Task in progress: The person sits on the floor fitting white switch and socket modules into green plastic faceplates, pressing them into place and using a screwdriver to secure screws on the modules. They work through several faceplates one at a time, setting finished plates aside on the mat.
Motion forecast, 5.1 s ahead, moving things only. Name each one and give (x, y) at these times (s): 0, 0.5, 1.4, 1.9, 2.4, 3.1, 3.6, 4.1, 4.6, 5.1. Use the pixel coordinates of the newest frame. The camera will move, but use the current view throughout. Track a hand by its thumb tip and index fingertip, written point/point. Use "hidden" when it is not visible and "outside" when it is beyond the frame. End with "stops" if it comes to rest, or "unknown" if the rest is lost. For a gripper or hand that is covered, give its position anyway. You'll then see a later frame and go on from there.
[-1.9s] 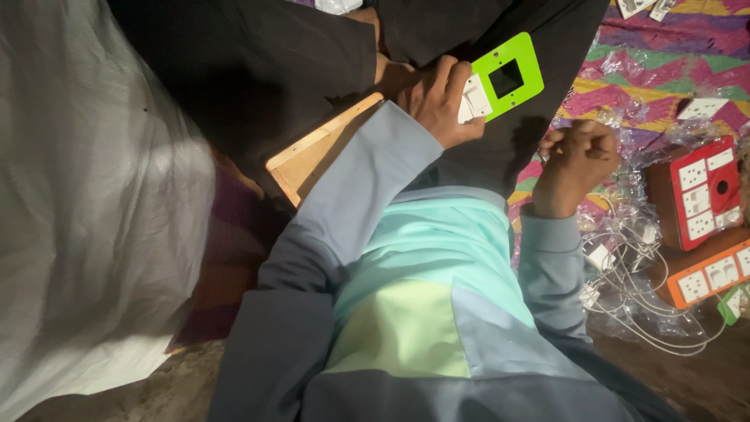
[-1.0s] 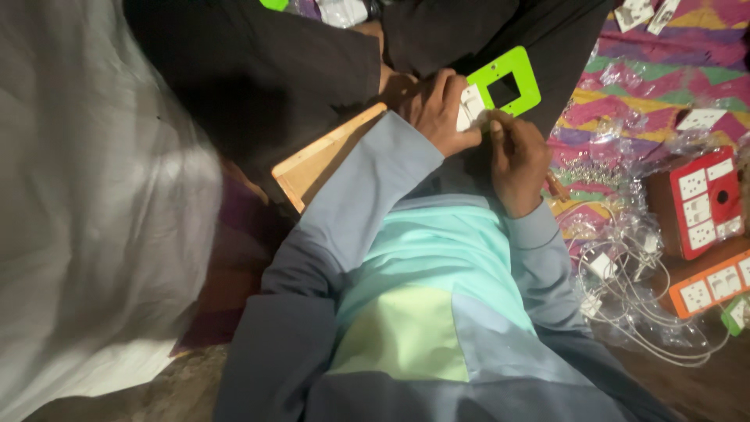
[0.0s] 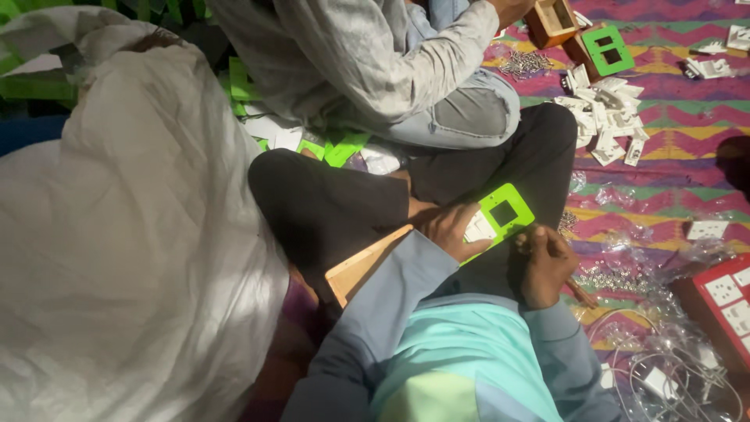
green faceplate with white switch modules: (486, 223) (486, 222) (481, 235) (485, 232) (486, 233) (487, 233) (485, 232) (482, 229) (481, 248) (481, 245)
left hand: (486, 244)/(475, 209) (488, 240)/(472, 212) (478, 238)/(470, 211) (486, 239)/(478, 213) (489, 240)/(480, 220) (491, 241)/(482, 222) (487, 236)/(480, 221) (480, 228)/(478, 211) (476, 235)/(480, 225) (472, 238)/(475, 236)
right hand: (540, 228)/(531, 228) (538, 228)/(535, 219) (516, 234)/(513, 231) (493, 237)/(490, 223) (488, 230)/(488, 222) (486, 225)/(501, 220) (494, 225)/(497, 224) (487, 220)/(486, 198) (485, 235)/(487, 216) (537, 246)/(546, 223)

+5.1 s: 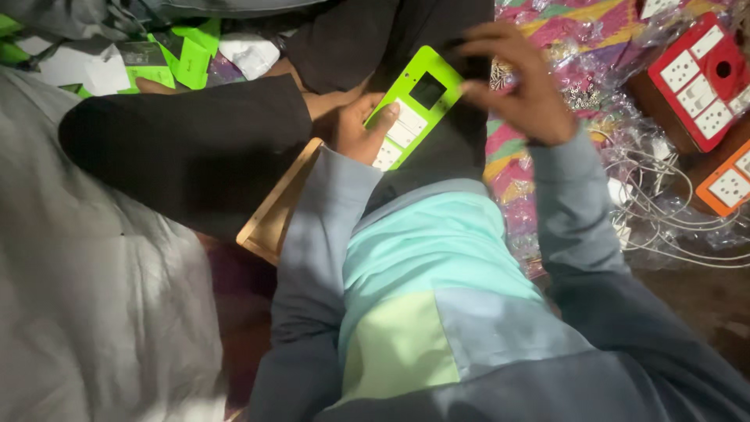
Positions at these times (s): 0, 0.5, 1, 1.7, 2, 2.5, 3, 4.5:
green faceplate with white switch modules: (408, 115) (411, 115) (419, 102) (393, 71) stops
small screwdriver: hidden (516, 122) (561, 89) (418, 103) (418, 102) (420, 96) (419, 98) (430, 98)
left hand: (395, 111)/(398, 106) (396, 106)/(395, 99) (403, 98)/(402, 84) (383, 79)/(368, 60) (385, 78)/(370, 59) (385, 79)/(370, 60) (387, 78)/(370, 59) (396, 83)/(386, 66)
right hand: (467, 95)/(470, 61) (521, 133)/(529, 122) (561, 95)/(569, 78) (432, 112)/(431, 93) (432, 110)/(430, 94) (430, 100)/(431, 95) (428, 100)/(431, 98) (435, 103)/(438, 84)

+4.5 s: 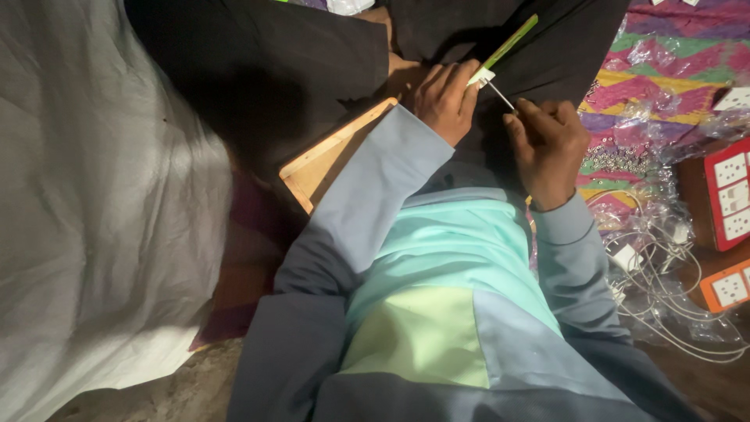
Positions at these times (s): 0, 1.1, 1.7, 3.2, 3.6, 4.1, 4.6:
right hand: (509, 117)/(521, 100) (507, 116)/(514, 101) (507, 121)/(517, 114) (504, 114)/(519, 109) (504, 114)/(517, 109) (506, 111)/(515, 99) (511, 101)/(514, 99)

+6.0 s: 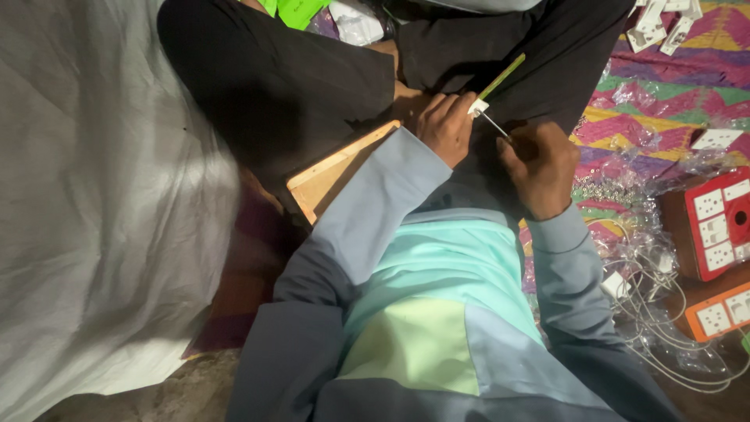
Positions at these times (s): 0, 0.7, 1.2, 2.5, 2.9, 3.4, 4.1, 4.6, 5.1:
right hand: (500, 140)/(517, 135) (499, 142)/(510, 134) (500, 143)/(513, 135) (505, 146)/(515, 141) (501, 144)/(512, 142) (493, 143)/(502, 140) stops

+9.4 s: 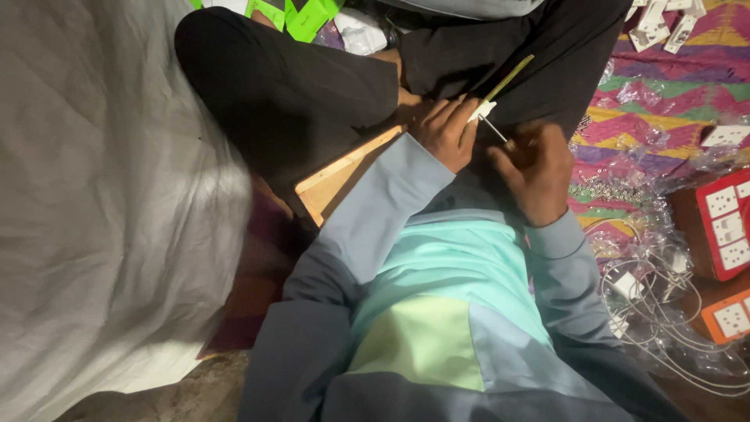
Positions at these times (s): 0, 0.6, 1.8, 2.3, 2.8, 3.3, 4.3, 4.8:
green faceplate with white switch modules: (484, 104) (491, 108) (436, 117) (457, 114) (466, 112) (472, 117) (466, 118) (464, 117)
small screwdriver: (507, 142) (502, 148) (564, 189) (577, 187) stops
left hand: (474, 119)/(476, 97) (476, 121)/(484, 99) (426, 96)/(465, 89) (442, 98)/(478, 100) (459, 102)/(486, 103) (472, 110)/(487, 106) (469, 110)/(483, 115) (459, 107)/(478, 110)
right hand: (497, 153)/(520, 139) (498, 147)/(500, 150) (583, 176)/(590, 179) (596, 178)/(601, 177) (591, 148)/(597, 141) (493, 120)/(492, 117) (490, 117)/(487, 119) (480, 122)/(486, 122)

